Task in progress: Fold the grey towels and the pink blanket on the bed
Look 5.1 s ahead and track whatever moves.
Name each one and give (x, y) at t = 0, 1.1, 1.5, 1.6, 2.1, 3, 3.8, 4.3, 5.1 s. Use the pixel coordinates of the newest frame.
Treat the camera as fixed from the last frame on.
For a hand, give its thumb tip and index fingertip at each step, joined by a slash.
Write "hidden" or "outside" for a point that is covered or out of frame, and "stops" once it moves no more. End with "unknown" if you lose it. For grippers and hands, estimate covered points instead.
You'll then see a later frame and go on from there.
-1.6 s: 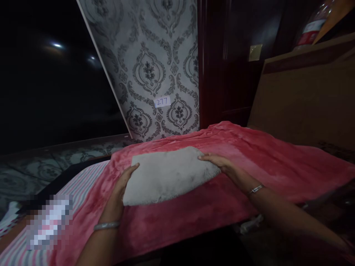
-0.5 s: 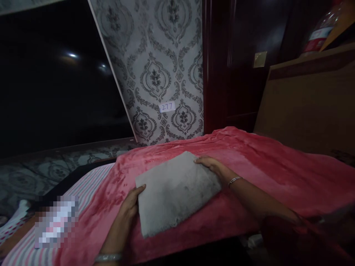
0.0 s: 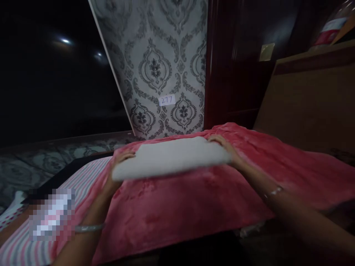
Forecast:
grey folded towel: (172, 157) (174, 182) stops
left hand: (134, 165)/(133, 159) (150, 172)/(147, 164) (181, 181)/(178, 168) (175, 178)/(170, 167) (163, 171)/(157, 163) (158, 167)/(155, 160) (191, 192)/(184, 177) (156, 190)/(151, 179) (159, 178)/(158, 167)
right hand: (208, 152)/(206, 146) (201, 163)/(200, 155) (187, 178)/(185, 166) (187, 178)/(186, 166) (195, 165)/(192, 156) (198, 158)/(196, 153) (201, 164)/(197, 159) (191, 180)/(191, 166) (183, 178)/(180, 167)

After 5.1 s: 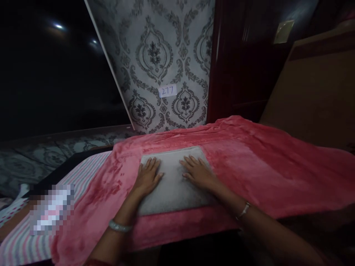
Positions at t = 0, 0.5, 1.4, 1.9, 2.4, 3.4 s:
grey folded towel: (174, 180) (174, 180) (175, 179) (169, 137) (183, 186) (187, 186)
left hand: (159, 174)/(158, 163) (150, 170)/(146, 163) (149, 165)/(145, 171) (132, 143)/(130, 135) (141, 199)/(142, 190) (154, 189)/(146, 172)
right hand: (185, 174)/(181, 163) (193, 165)/(195, 154) (197, 159)/(199, 161) (209, 131)/(208, 125) (225, 182)/(218, 176) (230, 164)/(228, 166)

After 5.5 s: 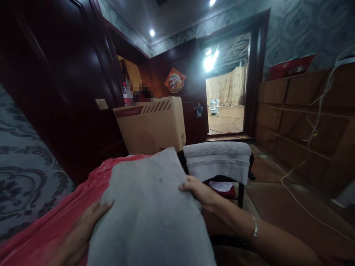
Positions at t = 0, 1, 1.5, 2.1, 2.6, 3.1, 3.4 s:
grey folded towel: (149, 213) (218, 156) (218, 157) (218, 157) (218, 157) (218, 157) hidden
left hand: (125, 185)/(129, 183) (192, 140)/(188, 136) (209, 153)/(202, 136) (209, 155)/(203, 138) (160, 198)/(158, 180) outside outside
right hand: (182, 190)/(176, 184) (235, 138)/(232, 133) (222, 151)/(218, 136) (223, 151)/(219, 137) (226, 154)/(221, 140) unknown

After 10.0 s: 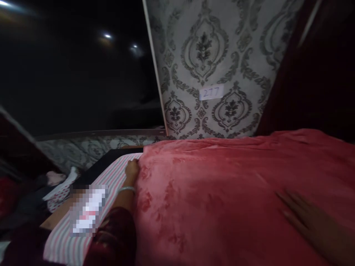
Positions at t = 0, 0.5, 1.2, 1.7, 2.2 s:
pink fleece blanket: (239, 196) (239, 196) (239, 196) (284, 179) (272, 179)

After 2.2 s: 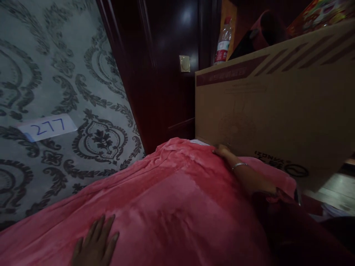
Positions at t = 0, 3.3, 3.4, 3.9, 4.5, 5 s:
pink fleece blanket: (158, 218) (165, 253) (162, 254) outside outside outside
right hand: (214, 151)/(214, 148) (113, 262)/(113, 237) outside/(109, 242) outside/(96, 250) (104, 259)/outside outside

